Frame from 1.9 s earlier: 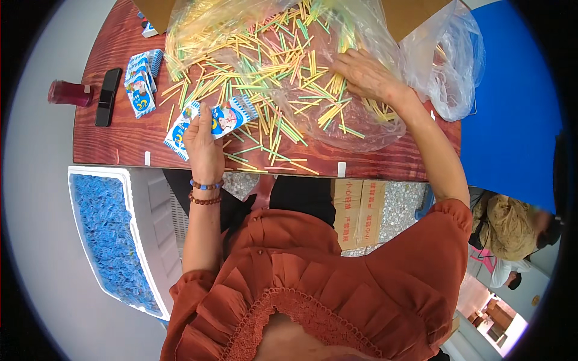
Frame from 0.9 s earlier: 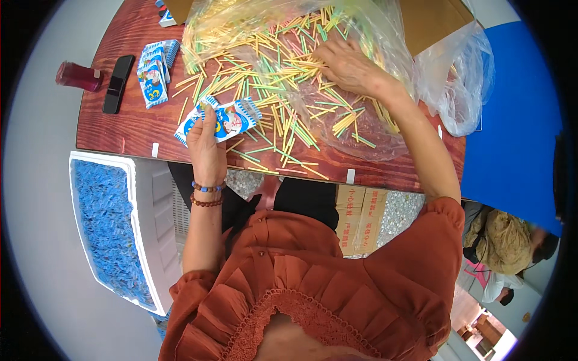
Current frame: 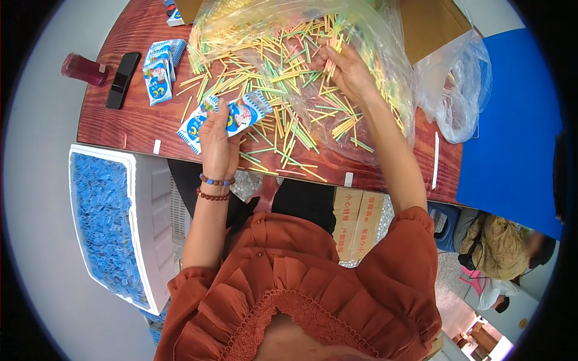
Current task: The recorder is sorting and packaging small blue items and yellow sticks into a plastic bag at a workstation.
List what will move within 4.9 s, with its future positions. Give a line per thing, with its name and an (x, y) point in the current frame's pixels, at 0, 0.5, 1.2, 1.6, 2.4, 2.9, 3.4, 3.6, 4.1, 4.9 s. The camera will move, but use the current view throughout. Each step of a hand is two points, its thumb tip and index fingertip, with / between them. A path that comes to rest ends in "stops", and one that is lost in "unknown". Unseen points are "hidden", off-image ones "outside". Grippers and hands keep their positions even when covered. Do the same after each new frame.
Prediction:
blue and white candy packet: (246, 113) (260, 105) (261, 99) (263, 88) (180, 83) (158, 88) stops
blue and white candy packet: (196, 126) (196, 126) (196, 126) (196, 126) (196, 126) (196, 126) (195, 116) (187, 106) (221, 107) (244, 109)
bunch of thin candy sticks: (332, 58) (336, 58) (301, 79) hidden hidden hidden hidden hidden hidden hidden
left hand: (222, 103)/(235, 105) (235, 96)/(249, 101) (239, 89)/(257, 88) (237, 78)/(256, 75) (167, 100)/(173, 90) (162, 104)/(151, 100) (191, 116)/(184, 110) (187, 110)/(182, 105) (212, 105)/(216, 98) (223, 99)/(240, 104)
right hand: (325, 48)/(317, 49) (322, 58)/(317, 63) (291, 76)/(277, 69) (289, 65)/(268, 58) (193, 71)/(195, 74) (193, 88)/(200, 75) (218, 104)/(221, 94) (215, 93)/(213, 90) (246, 102)/(245, 102) (266, 114)/(260, 96)

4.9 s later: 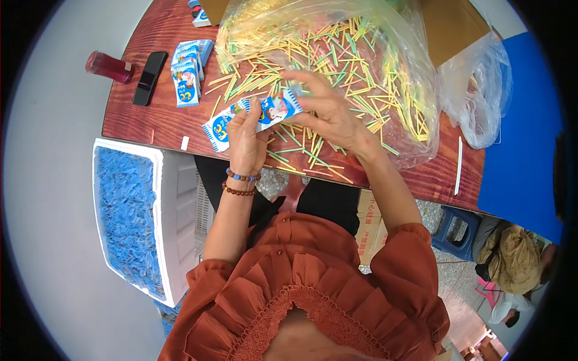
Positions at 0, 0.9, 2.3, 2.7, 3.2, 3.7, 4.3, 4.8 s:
blue and white candy packet: (274, 109) (258, 106) (265, 110) (279, 97) (299, 86) (288, 89) (286, 78) (235, 78)
bunch of thin candy sticks: hidden hidden (329, 24) (366, 31) (371, 52) (334, 54) (309, 64) hidden
left hand: (252, 100)/(268, 104) (234, 105)/(248, 107) (246, 108)/(255, 108) (259, 96)/(270, 100) (273, 85)/(288, 91) (265, 86)/(282, 86) (266, 80)/(282, 73) (229, 84)/(237, 71)
right hand: (294, 115)/(288, 97) (323, 35)/(324, 19) (331, 29)/(335, 19) (354, 33)/(346, 31) (363, 46)/(348, 47) (322, 55)/(301, 53) (329, 53)/(302, 32) (278, 62)/(274, 59)

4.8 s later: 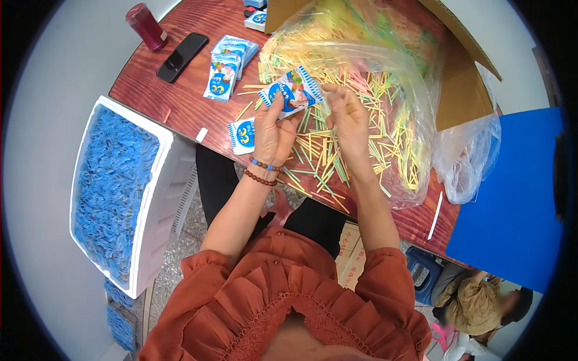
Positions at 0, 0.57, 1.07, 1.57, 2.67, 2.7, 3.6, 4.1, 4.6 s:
blue and white candy packet: (291, 92) (222, 83) (218, 87) stops
blue and white candy packet: (246, 135) (246, 135) (255, 135) (255, 121) (292, 122) (294, 122) (308, 126) (295, 124) (300, 127)
left hand: (276, 94)/(285, 85) (200, 105)/(194, 100) (246, 128)/(234, 118) (247, 116)/(238, 116) (271, 107)/(278, 109) (271, 107)/(279, 109) (283, 110)/(292, 121) (270, 112)/(279, 118) (276, 113)/(283, 117)
right hand: (331, 93)/(324, 88) (228, 73)/(236, 69) (272, 118)/(280, 112) (348, 104)/(355, 100) (304, 117)/(298, 118) (305, 117)/(300, 119) (364, 93)/(363, 85) (342, 67)/(347, 64) (370, 72)/(370, 75)

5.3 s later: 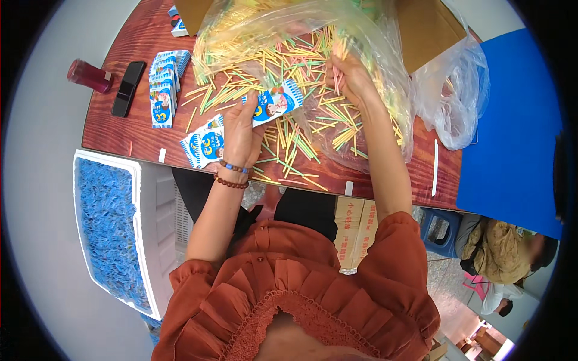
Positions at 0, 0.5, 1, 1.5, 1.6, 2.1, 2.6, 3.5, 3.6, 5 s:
blue and white candy packet: (274, 102) (257, 109) (243, 114) (254, 110) (262, 108) (265, 109) (266, 94) (262, 77) (260, 74) (167, 110)
bunch of thin candy sticks: (340, 63) (321, 51) (305, 40) (353, 47) (356, 51) (325, 71) (284, 76) hidden hidden hidden
left hand: (253, 95)/(264, 98) (234, 101)/(247, 102) (221, 106)/(234, 106) (232, 105)/(246, 104) (240, 103)/(254, 102) (242, 102)/(257, 102) (240, 90)/(257, 87) (237, 75)/(251, 66) (232, 74)/(247, 65) (148, 127)/(147, 119)
right hand: (334, 53)/(333, 55) (317, 62)/(322, 51) (307, 54)/(316, 50) (347, 38)/(339, 44) (354, 41)/(342, 45) (317, 67)/(295, 70) (293, 61)/(269, 56) (264, 51)/(260, 46) (263, 45)/(260, 35) (172, 94)/(178, 98)

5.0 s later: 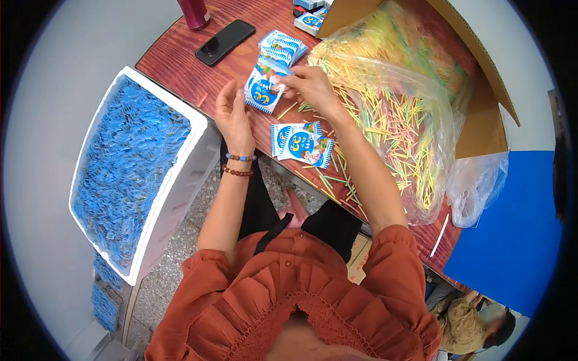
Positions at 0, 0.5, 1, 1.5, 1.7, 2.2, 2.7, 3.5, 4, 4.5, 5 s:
blue and white candy packet: (307, 147) (305, 145) (325, 128) (347, 139) (351, 137) (356, 143) (351, 138) (364, 136) (379, 138) (383, 131) (385, 133)
bunch of thin candy sticks: hidden hidden hidden hidden hidden hidden (394, 121) (411, 124) (413, 129) (432, 125) (410, 126)
left hand: (243, 90)/(242, 81) (259, 100)/(251, 87) (313, 119)/(313, 112) (320, 122)/(324, 122) (322, 122)/(328, 128) (327, 125)/(332, 136) (320, 122)/(328, 131) (334, 121)/(341, 128) (347, 121)/(354, 130) (348, 116)/(356, 125) (350, 115)/(361, 123)
right hand: (282, 76)/(283, 82) (320, 138)/(329, 129) (328, 133)/(327, 127) (348, 133)/(345, 134) (377, 137)/(373, 131) (377, 148)/(371, 139) (393, 130)/(397, 117) (412, 118)/(407, 117) (417, 121)/(415, 117) (432, 121)/(427, 111) (402, 122)/(391, 103)

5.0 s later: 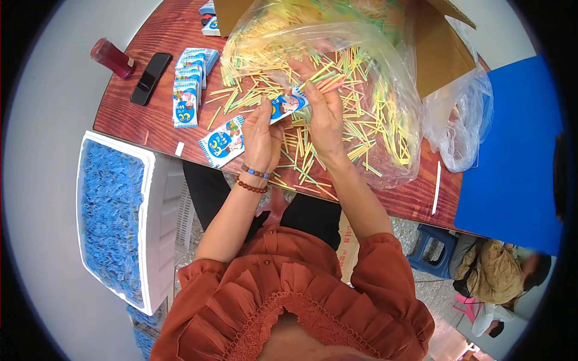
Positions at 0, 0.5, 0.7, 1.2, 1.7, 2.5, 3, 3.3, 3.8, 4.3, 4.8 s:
blue and white candy packet: (287, 104) (292, 98) (292, 97) (289, 93) (279, 93) (275, 97) (246, 96) (231, 96) (189, 110) (183, 112) (184, 109)
blue and white candy packet: (224, 142) (224, 142) (224, 142) (224, 142) (224, 142) (224, 142) (224, 142) (224, 142) (224, 142) (224, 142) (219, 130)
bunch of thin candy sticks: (325, 82) (313, 82) hidden hidden hidden hidden hidden hidden hidden hidden hidden
single pink candy stick: hidden hidden hidden hidden (341, 85) (303, 77) hidden hidden hidden hidden hidden
left hand: (263, 99)/(279, 102) (267, 94)/(285, 97) (268, 92)/(284, 94) (266, 91)/(280, 91) (255, 94)/(267, 93) (251, 98)/(264, 97) (228, 99)/(240, 89) (214, 102)/(224, 91) (176, 131)/(181, 118) (196, 133)/(182, 121) (213, 134)/(203, 128)
right hand: (310, 82)/(295, 67) (320, 74)/(301, 63) (319, 68)/(303, 55) (298, 83)/(304, 55) (349, 87)/(343, 79) (309, 74)/(309, 71) (269, 88)/(268, 82) (253, 96)/(252, 93) (203, 85)/(207, 88) (228, 108)/(236, 95) (242, 118)/(246, 106)

